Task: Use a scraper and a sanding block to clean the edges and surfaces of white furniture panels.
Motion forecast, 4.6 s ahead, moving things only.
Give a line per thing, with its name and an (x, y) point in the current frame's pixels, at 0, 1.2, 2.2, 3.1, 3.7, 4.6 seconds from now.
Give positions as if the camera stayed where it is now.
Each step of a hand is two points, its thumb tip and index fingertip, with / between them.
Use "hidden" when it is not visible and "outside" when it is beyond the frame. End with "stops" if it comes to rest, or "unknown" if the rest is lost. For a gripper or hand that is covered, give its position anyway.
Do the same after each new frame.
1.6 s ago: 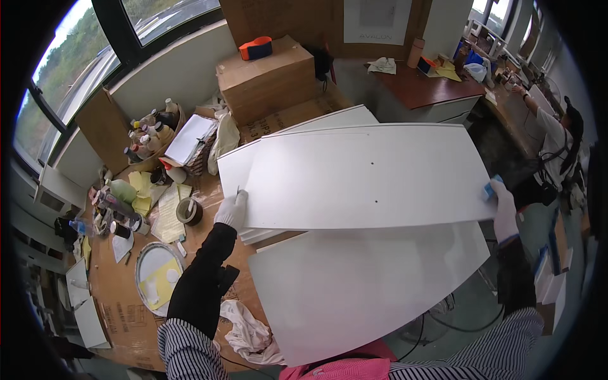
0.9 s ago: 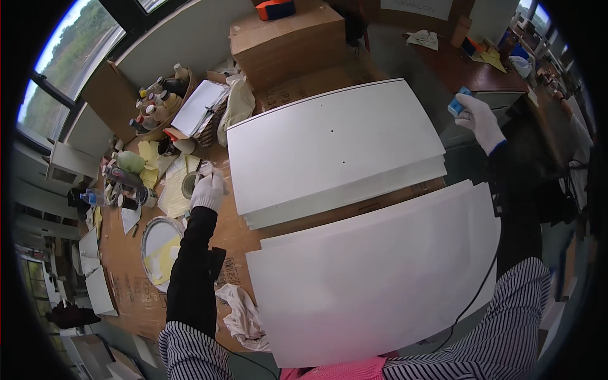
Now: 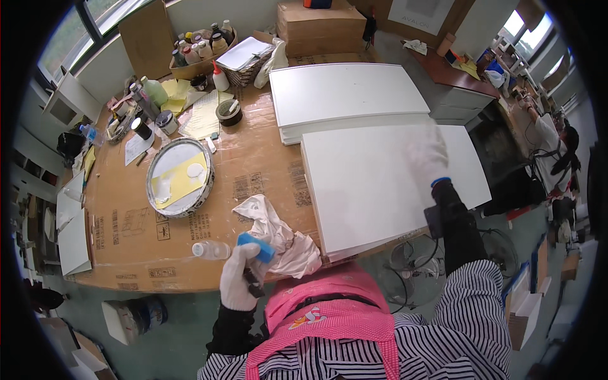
blue sanding block: (256, 247) (288, 181) (305, 174) (289, 178) (304, 176) (311, 173)
small metal scraper blade: hidden (394, 130) (419, 127) hidden hidden (437, 139)
left hand: (244, 249)/(259, 246) (313, 187)/(285, 169) (327, 190)/(302, 161) (313, 182)/(280, 170) (317, 188)/(307, 168) (319, 188)/(317, 170)
right hand: (414, 145)/(420, 135) (391, 143)/(392, 136) (428, 134)/(423, 129) (301, 145)/(300, 141) (468, 134)/(468, 133) (439, 145)/(437, 138)

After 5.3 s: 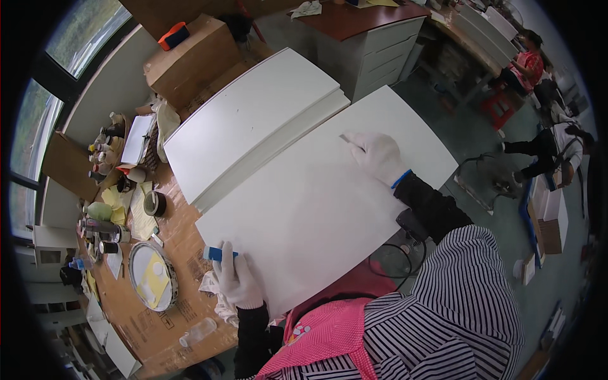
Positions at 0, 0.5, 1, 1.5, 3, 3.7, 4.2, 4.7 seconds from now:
white furniture panel: (323, 199) (323, 199) (323, 199) (328, 198) (334, 198) (320, 210) (312, 220) (304, 222)
blue sanding block: (220, 255) (222, 252) (221, 253) (219, 252) (221, 250) (229, 245) (211, 291) (217, 286)
small metal scraper blade: (345, 138) (309, 191) (318, 180) hidden (454, 155) (381, 139) (335, 137) (339, 116)
left hand: (239, 260)/(232, 245) (240, 258)/(233, 243) (240, 258)/(233, 243) (236, 257)/(230, 242) (236, 257)/(230, 241) (244, 254)/(241, 238) (236, 290)/(213, 277) (244, 284)/(219, 272)
right hand: (353, 144)/(346, 134) (326, 202)/(311, 189) (340, 187)/(326, 176) (430, 126)/(430, 118) (459, 165)/(459, 157) (380, 145)/(381, 141) (324, 145)/(331, 148) (341, 115)/(341, 115)

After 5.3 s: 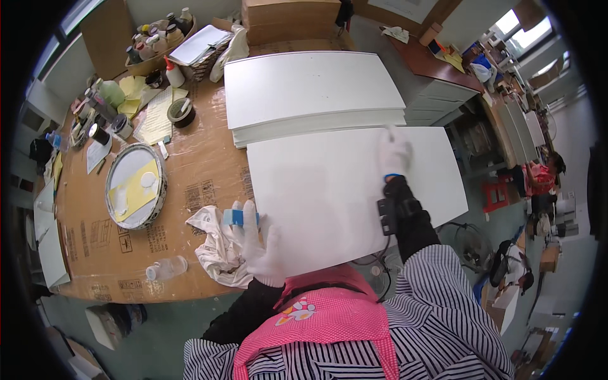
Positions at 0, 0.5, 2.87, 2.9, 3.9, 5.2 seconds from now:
blue sanding block: (240, 218) (243, 216) (179, 265) (178, 270) (194, 271) (199, 254)
small metal scraper blade: (388, 127) (257, 141) (376, 145) (373, 148) (278, 240) (349, 222)
left hand: (273, 231)/(248, 205) (277, 228)/(253, 201) (204, 263)/(181, 247) (197, 271)/(174, 255) (214, 272)/(196, 257) (223, 260)/(209, 241)
right hand: (386, 129)/(385, 129) (264, 146)/(264, 137) (354, 164)/(347, 156) (364, 152)/(354, 146) (292, 239)/(281, 235) (352, 233)/(348, 219)

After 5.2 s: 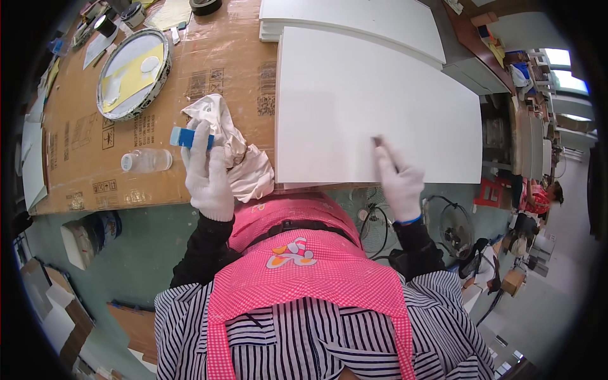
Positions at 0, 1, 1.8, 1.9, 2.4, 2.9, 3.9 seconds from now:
white furniture panel: (378, 112) (378, 112) (378, 112) (378, 112) (378, 112) (378, 112) (393, 113)
blue sanding block: (192, 139) (189, 144) (283, 93) (306, 104) (251, 107) (249, 109) (263, 94)
small metal scraper blade: (377, 142) (352, 104) (402, 98) (463, 126) (422, 68) (321, 47) hidden
left hand: (219, 151)/(209, 124) (212, 155)/(204, 132) (313, 132)/(313, 83) (322, 140)/(333, 100) (301, 132)/(273, 86) (301, 133)/(272, 82) (296, 126)/(274, 83)
right hand: (377, 155)/(376, 139) (356, 115)/(353, 104) (404, 108)/(402, 99) (463, 132)/(461, 141) (422, 73)/(419, 72) (328, 63)/(325, 53) (478, 146)/(480, 144)

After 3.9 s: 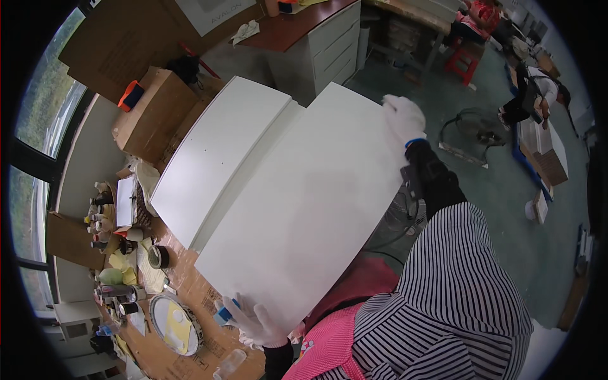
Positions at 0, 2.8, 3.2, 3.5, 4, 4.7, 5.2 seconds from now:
white furniture panel: (304, 204) (292, 239) (316, 224) (319, 230) (301, 244) stops
blue sanding block: (226, 313) (177, 335) (214, 325) (203, 331) (195, 317) (204, 321) (208, 320)
left hand: (257, 308)/(226, 298) (177, 331)/(176, 327) (224, 326)/(213, 314) (223, 325)/(206, 319) (226, 314)/(199, 303) (226, 320)/(203, 310) (233, 320)/(210, 308)
right hand: (387, 105)/(387, 99) (400, 109)/(402, 94) (424, 155)/(424, 151) (451, 168)/(442, 170) (415, 194)/(416, 184) (383, 250)/(375, 239) (336, 239)/(317, 228)

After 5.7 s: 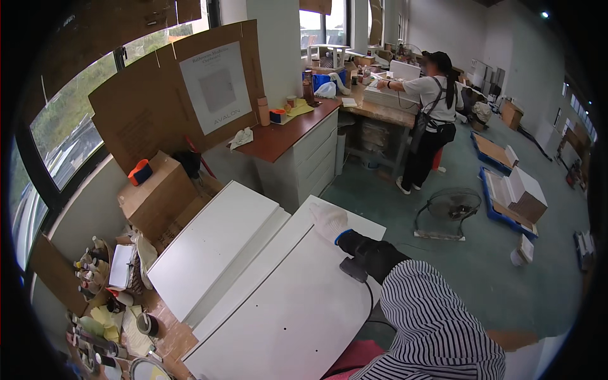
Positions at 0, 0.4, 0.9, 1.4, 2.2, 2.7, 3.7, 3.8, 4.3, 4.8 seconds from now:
white furniture panel: (287, 328) (293, 307) (290, 327) (290, 328) (283, 331) (286, 317) (271, 331) stops
small metal scraper blade: hidden hidden hidden hidden (215, 309) hidden hidden (319, 215) (192, 335) (193, 378)
left hand: outside/(202, 377) outside/(201, 375) outside/(197, 375) outside/(198, 377) outside/(194, 379) (224, 379)/(196, 375) outside outside unknown
right hand: (316, 217)/(319, 216) (237, 305)/(236, 303) (310, 215)/(311, 213) (320, 210)/(324, 210) (226, 314)/(226, 311) (197, 351)/(193, 347) (317, 231)/(312, 220) (318, 221)/(322, 215) (205, 336)/(195, 330) (202, 376)/(191, 377)

